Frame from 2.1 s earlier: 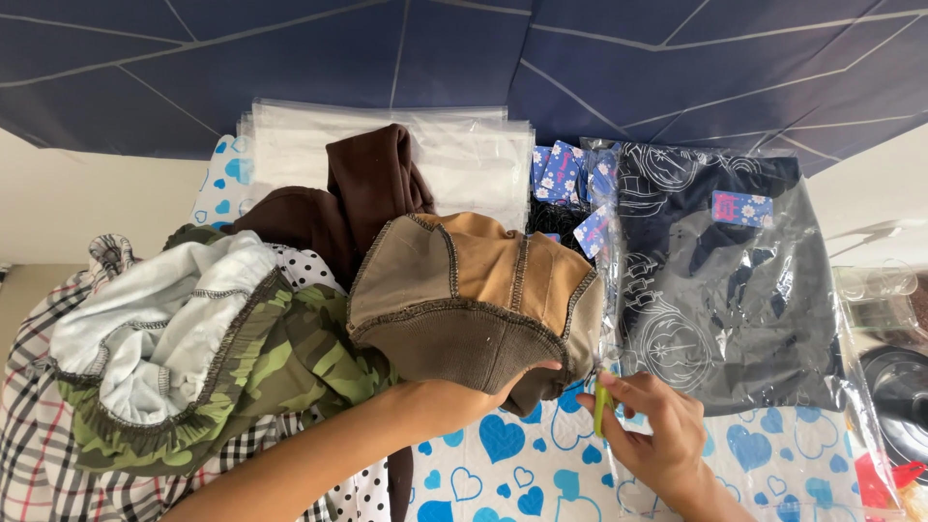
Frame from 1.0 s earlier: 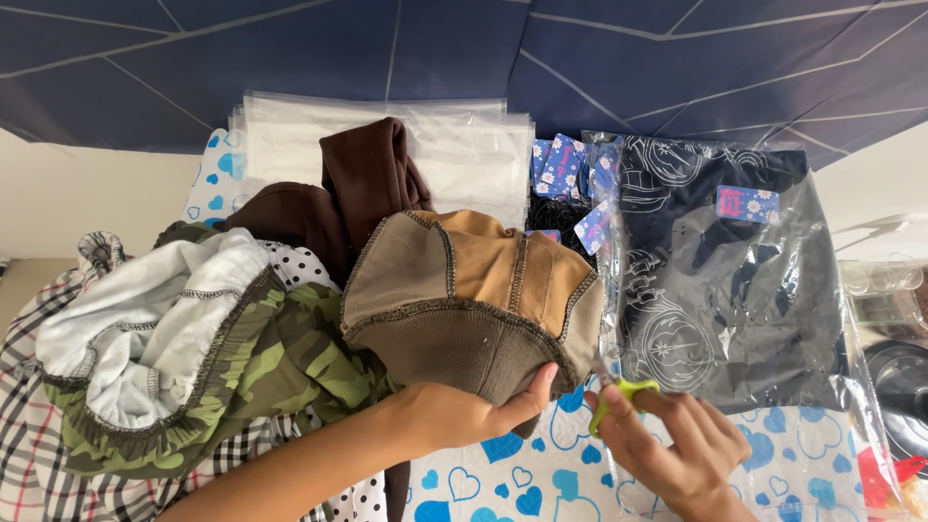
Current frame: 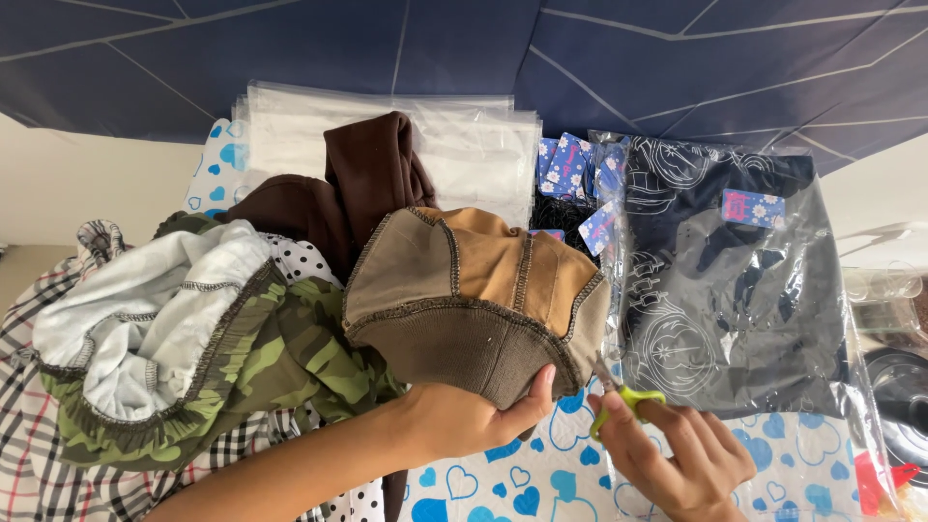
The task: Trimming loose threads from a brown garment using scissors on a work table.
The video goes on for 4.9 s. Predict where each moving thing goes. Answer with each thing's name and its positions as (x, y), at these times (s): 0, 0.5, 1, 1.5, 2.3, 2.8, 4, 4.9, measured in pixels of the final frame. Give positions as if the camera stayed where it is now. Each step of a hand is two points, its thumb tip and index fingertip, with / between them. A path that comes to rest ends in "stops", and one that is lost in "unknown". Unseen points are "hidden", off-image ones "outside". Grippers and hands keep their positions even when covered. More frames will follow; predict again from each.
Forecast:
tan shorts with dark brown waistband: (476, 304) (480, 307) (474, 308) (483, 283) (472, 290) (474, 289) (500, 302) (511, 302)
green-handled scissors: (615, 396) (599, 407) (617, 375) (651, 315) (586, 395) (561, 375) (698, 307) (698, 307)
left hand: (521, 401)/(548, 378) (501, 391)/(529, 362) (501, 315)/(486, 338) (540, 350)/(503, 383) (507, 385)/(520, 361) (510, 379)/(537, 363) (460, 348)/(452, 309) (423, 291)/(442, 218)
right hand: (593, 399)/(608, 397) (589, 409)/(600, 409) (614, 382)/(629, 377) (645, 335)/(668, 299) (573, 416)/(588, 377) (579, 406)/(579, 381) (670, 312)/(692, 284) (524, 375)/(566, 339)

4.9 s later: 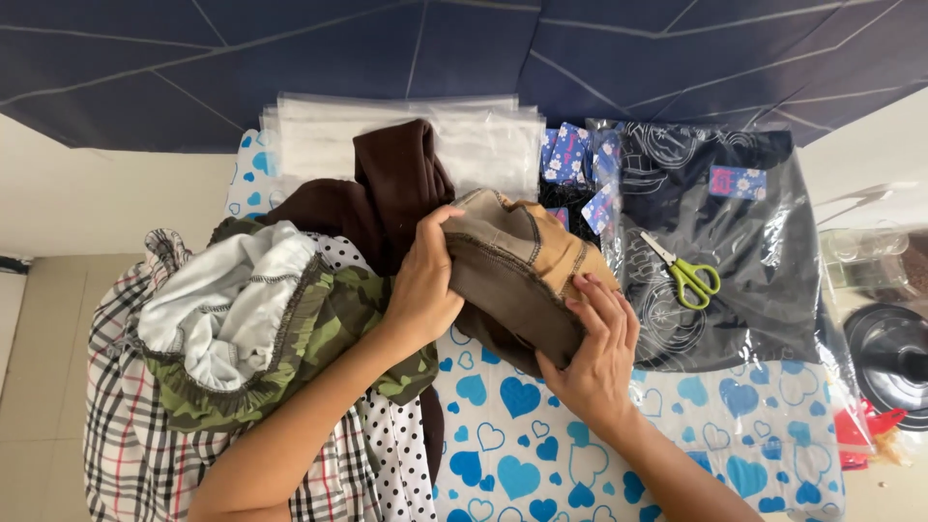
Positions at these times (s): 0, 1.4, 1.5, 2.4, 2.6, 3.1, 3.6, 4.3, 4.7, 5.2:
tan shorts with dark brown waistband: (525, 278) (598, 306) (598, 320) (623, 261) (605, 257) (583, 306) (617, 408) (614, 400) (748, 293) (697, 259)
left hand: (449, 274)/(462, 211) (527, 283)/(546, 286) (529, 275)/(542, 279) (553, 303)/(564, 295) (531, 287)/(543, 262) (517, 251)/(527, 274) (492, 324)/(474, 348) (638, 225)/(614, 263) (581, 291)/(595, 257) (491, 264)/(490, 239)
right hand: (539, 340)/(573, 306) (660, 301)/(645, 274) (655, 307)/(647, 274) (664, 282)/(677, 245) (658, 296)/(684, 263) (650, 312)/(632, 309) (727, 305)/(705, 328) (648, 343)/(603, 297) (819, 304)/(782, 245) (855, 268)/(858, 241)

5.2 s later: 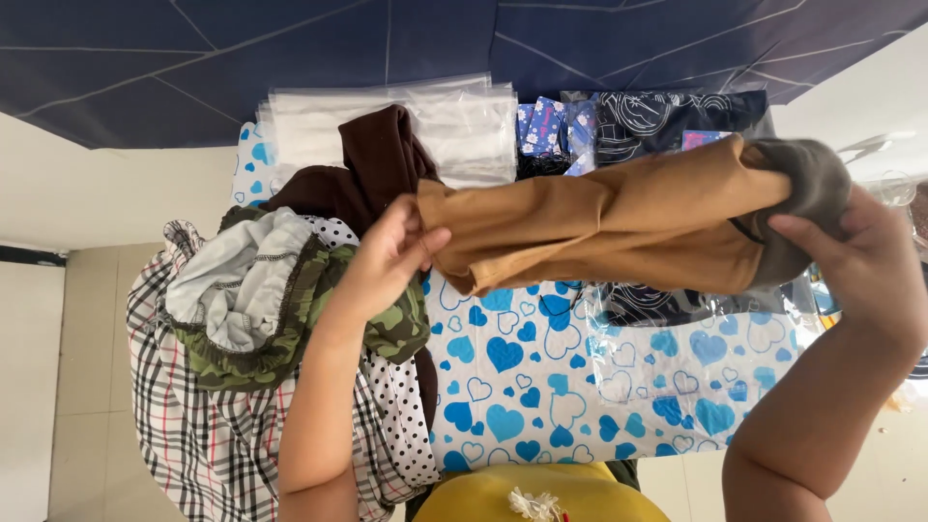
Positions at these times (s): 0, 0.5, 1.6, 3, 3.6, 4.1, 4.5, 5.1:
tan shorts with dark brown waistband: (631, 220) (651, 253) (514, 270) (706, 233) (554, 309) (561, 304) (554, 297) (554, 297)
left hand: (445, 234)/(446, 212) (513, 258)/(492, 228) (519, 85)/(463, 152) (469, 204)/(499, 197) (459, 301)/(437, 313) (436, 298)/(432, 315) (405, 294)/(413, 275) (432, 313)/(423, 307)
right hand: (777, 221)/(783, 197) (804, 188)/(807, 219) (741, 312)/(742, 268) (628, 445)/(636, 413) (651, 276)/(677, 271) (713, 255)/(711, 267) (706, 254)/(686, 258) (714, 280)/(712, 289)

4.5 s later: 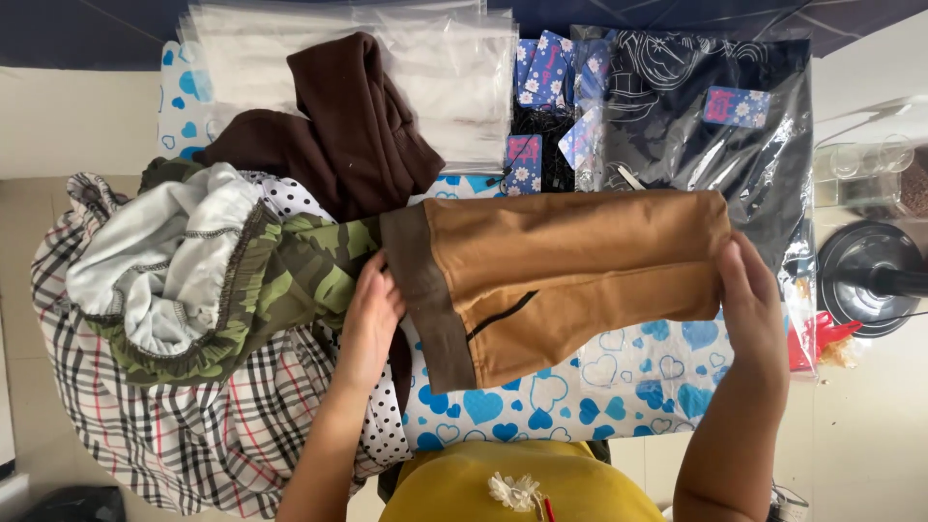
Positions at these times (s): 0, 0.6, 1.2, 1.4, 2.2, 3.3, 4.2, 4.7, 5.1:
tan shorts with dark brown waistband: (551, 283) (550, 281) (544, 289) (549, 290) (552, 293) (606, 260) (566, 298) (571, 287) (562, 288)
left hand: (378, 276)/(389, 246) (411, 296)/(399, 288) (417, 275)/(378, 252) (431, 261)/(382, 201) (472, 285)/(460, 235) (457, 334)/(458, 346) (436, 284)/(417, 266) (513, 292)/(508, 231) (522, 292)/(509, 232)
right hand: (729, 241)/(702, 242) (732, 270)/(725, 276) (716, 264)/(716, 278) (714, 216)/(712, 206) (664, 243)/(667, 215) (788, 332)/(767, 345) (706, 290)/(714, 297) (477, 345)/(493, 278) (694, 318)/(721, 294)

